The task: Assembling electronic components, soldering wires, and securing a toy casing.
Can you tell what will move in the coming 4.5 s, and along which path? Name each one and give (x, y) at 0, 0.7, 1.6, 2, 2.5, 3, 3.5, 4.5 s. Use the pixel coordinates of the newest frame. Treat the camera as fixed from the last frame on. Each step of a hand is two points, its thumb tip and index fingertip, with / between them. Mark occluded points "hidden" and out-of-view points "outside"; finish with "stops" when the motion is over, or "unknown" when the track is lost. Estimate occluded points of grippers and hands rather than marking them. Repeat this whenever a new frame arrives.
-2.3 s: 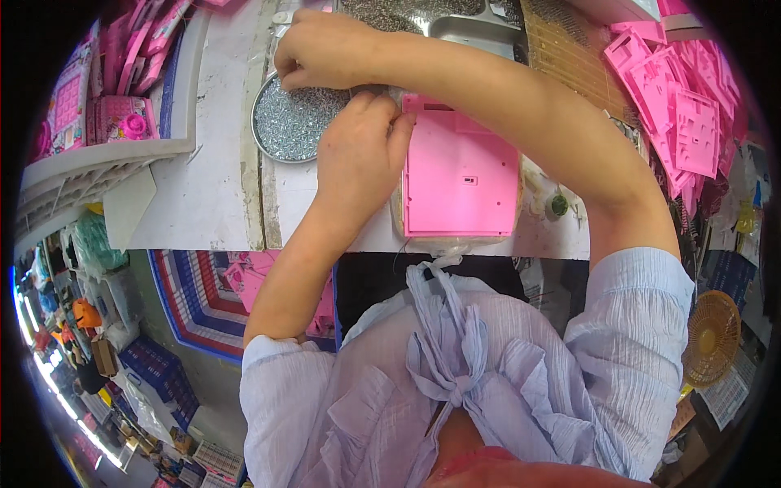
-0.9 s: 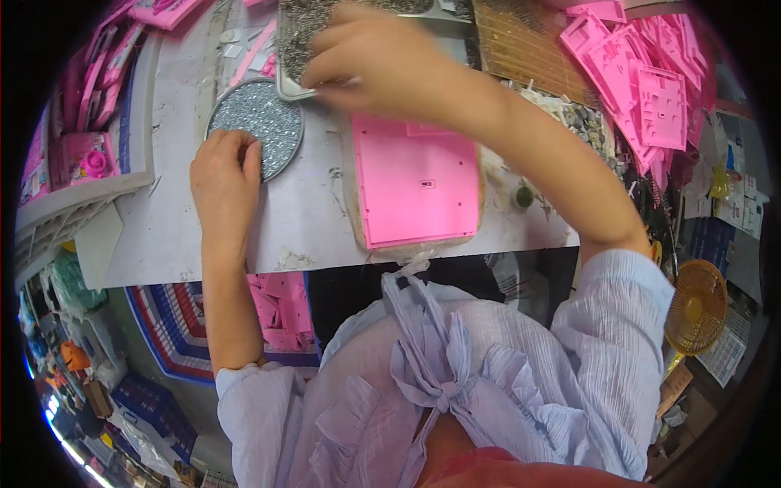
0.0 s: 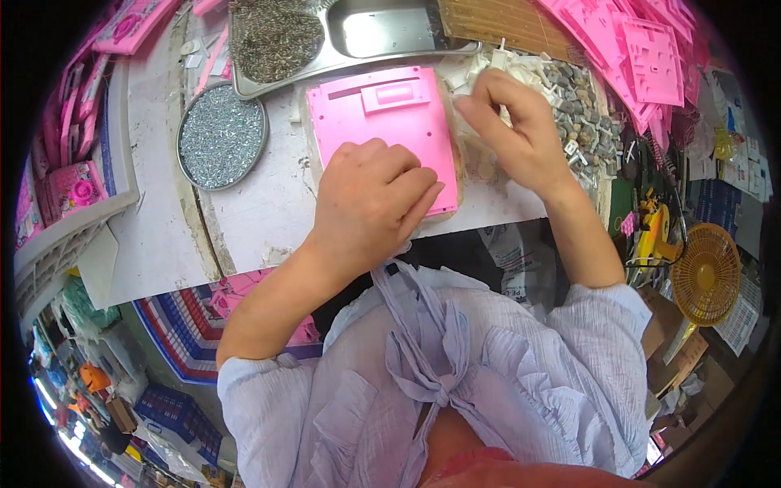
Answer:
gray electric screwdriver: hidden hidden hidden (557, 195) (484, 156) (596, 145) (607, 242) (595, 158)
left hand: (427, 189)/(427, 180) (261, 153)/(255, 136) (272, 177)/(266, 179) (373, 201)/(369, 189) (362, 195)/(348, 181) (223, 128)/(217, 126) (397, 200)/(377, 200) (403, 201)/(397, 193)
right hand: (456, 115)/(464, 114) (442, 142)/(436, 126) unknown

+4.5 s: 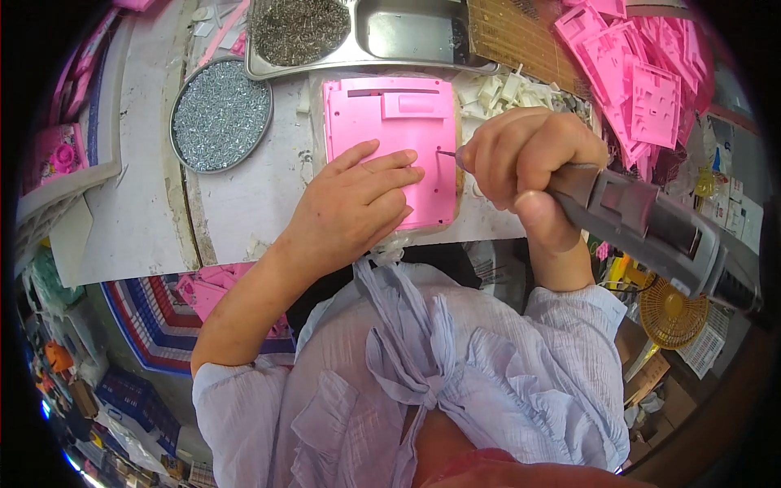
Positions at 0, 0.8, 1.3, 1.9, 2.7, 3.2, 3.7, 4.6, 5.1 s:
gray electric screwdriver: (610, 210) (585, 51) (632, 159) (596, 244) outside (443, 11) (387, 103) (426, 194) (418, 211)
left hand: (403, 210)/(399, 202) (404, 219)/(398, 211) (392, 196)/(394, 187) (399, 222)/(395, 215) (237, 118)/(236, 115) (246, 117)/(236, 117) (321, 176)/(310, 164) (281, 189)/(265, 196) (257, 118)/(244, 122)
right hand: (512, 204)/(533, 190) (484, 63)/(498, 56) (634, 298)/(613, 211) (562, 340)/(556, 274) (363, 2)/(364, 8) (336, 40)/(381, 52) (388, 175)/(351, 81) (298, 237)/(338, 187) (308, 251)/(332, 212)

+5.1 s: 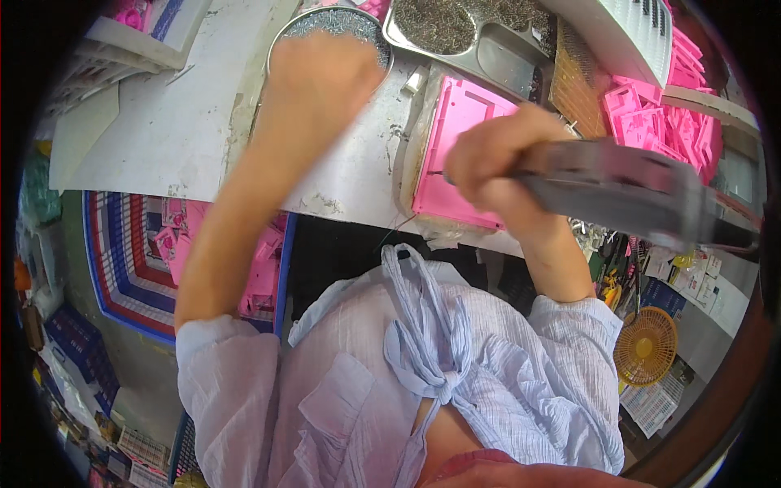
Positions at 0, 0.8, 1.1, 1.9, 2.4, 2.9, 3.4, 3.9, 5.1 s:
pink toy with closed back cover: (461, 144) (461, 144) (461, 144) (461, 144) (461, 144) (486, 164) (472, 161) (268, 155) hidden
gray electric screwdriver: (598, 185) (583, 254) (560, 280) (654, 202) (645, 244) (674, 279) (663, 256) (675, 251) (678, 138)
left hand: (376, 73)/(360, 71) (403, 215)/(445, 178) (405, 211)/(443, 180) (463, 199)/(491, 168) (470, 196)/(495, 168) (500, 137)/(515, 113) (494, 130)/(502, 106) (206, 127)/(195, 99) outside
right hand: (492, 190)/(508, 170) (475, 255)/(495, 231) (442, 250)/(467, 229) (630, 171)/(615, 169) (607, 216)/(598, 207) (664, 275)/(656, 242) (653, 252)/(638, 217) (677, 248)/(673, 222) (632, 145)/(654, 112)

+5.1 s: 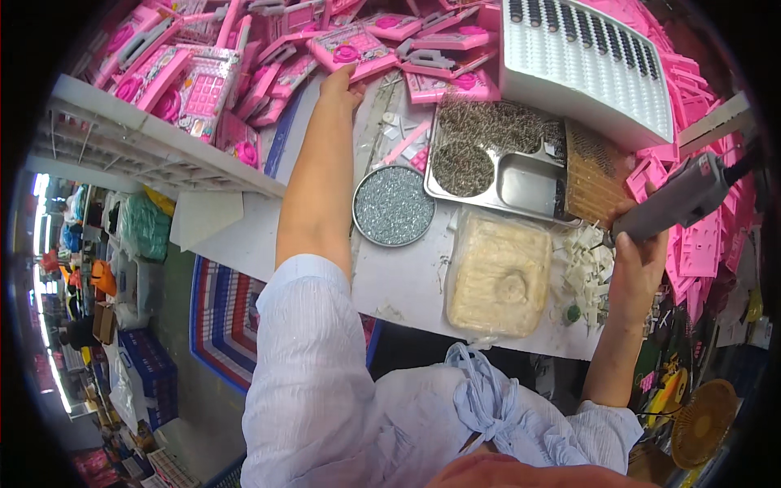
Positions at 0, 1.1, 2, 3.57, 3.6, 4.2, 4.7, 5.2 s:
gray electric screwdriver: (674, 199) (608, 207) stops
open pink toy casing with circuit board: (351, 51) (347, 52) (509, 240) (508, 270) stops
left hand: (353, 63)/(351, 68) (354, 72)/(350, 71) (477, 322)/(502, 300) (511, 333)/(522, 318) (507, 337)/(520, 323) (499, 341)/(508, 332) (501, 301)/(510, 291) (501, 301)/(509, 289)
right hand: (620, 232)/(646, 186) (549, 272)/(552, 255) (544, 251)/(519, 237) (537, 346)/(535, 341) (537, 352)/(535, 347) (527, 276)/(533, 268) (527, 267)/(530, 266) (530, 271)/(528, 259)

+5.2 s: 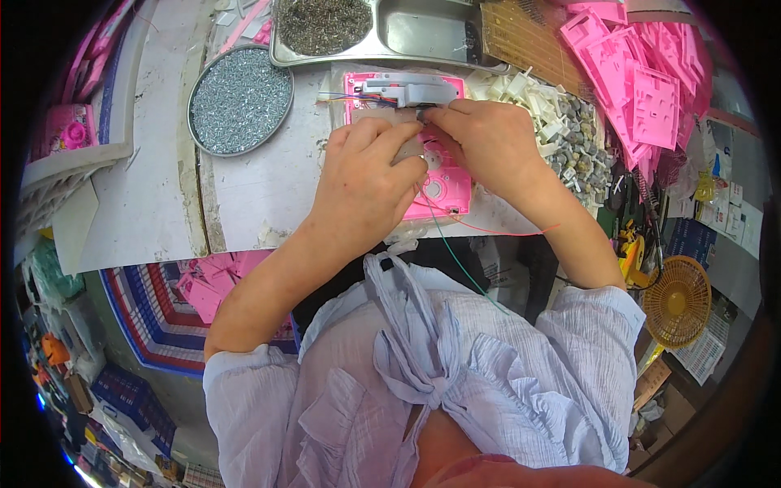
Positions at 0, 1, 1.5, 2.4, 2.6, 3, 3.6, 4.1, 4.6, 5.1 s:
left hand: (411, 184)/(418, 167) (407, 195)/(412, 180) (374, 251)/(374, 224) (360, 258)/(361, 236) (357, 232)/(358, 217) (359, 238)/(361, 222) (356, 233)/(356, 219) (351, 231)/(357, 214) (347, 233)/(355, 217) outside
right hand: (442, 136)/(435, 122) (467, 148)/(428, 131) (457, 157)/(421, 144) (375, 230)/(375, 211) (415, 200)/(415, 178) unknown

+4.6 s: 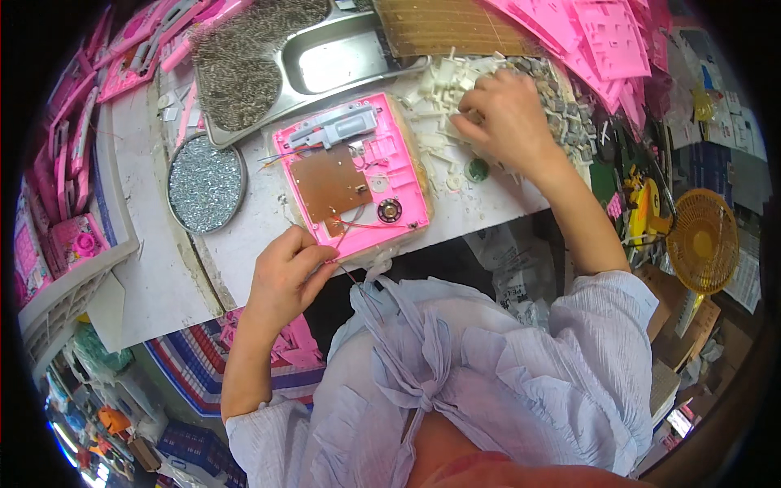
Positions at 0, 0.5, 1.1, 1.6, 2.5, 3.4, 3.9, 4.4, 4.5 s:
white plastic latch: hidden (492, 142) (487, 134) (482, 143) (429, 228) (474, 182) (392, 180) (386, 184) (377, 190)
small metal spring: hidden hidden hidden hidden hidden (443, 187) (361, 187) (364, 186) hidden
left hand: (330, 267)/(330, 252) (297, 27)/(295, 13) outside (356, 45)/(355, 40) (388, 200)/(397, 193) (395, 172)/(382, 166) (349, 171)/(346, 166) stops
right hand: (462, 114)/(470, 107) (501, 161)/(504, 151) (499, 155)/(500, 146) (484, 161)/(487, 144) (449, 231)/(434, 211) (479, 203)/(473, 174) (419, 184)/(410, 165) (401, 191)/(394, 174) (393, 192)/(387, 177)

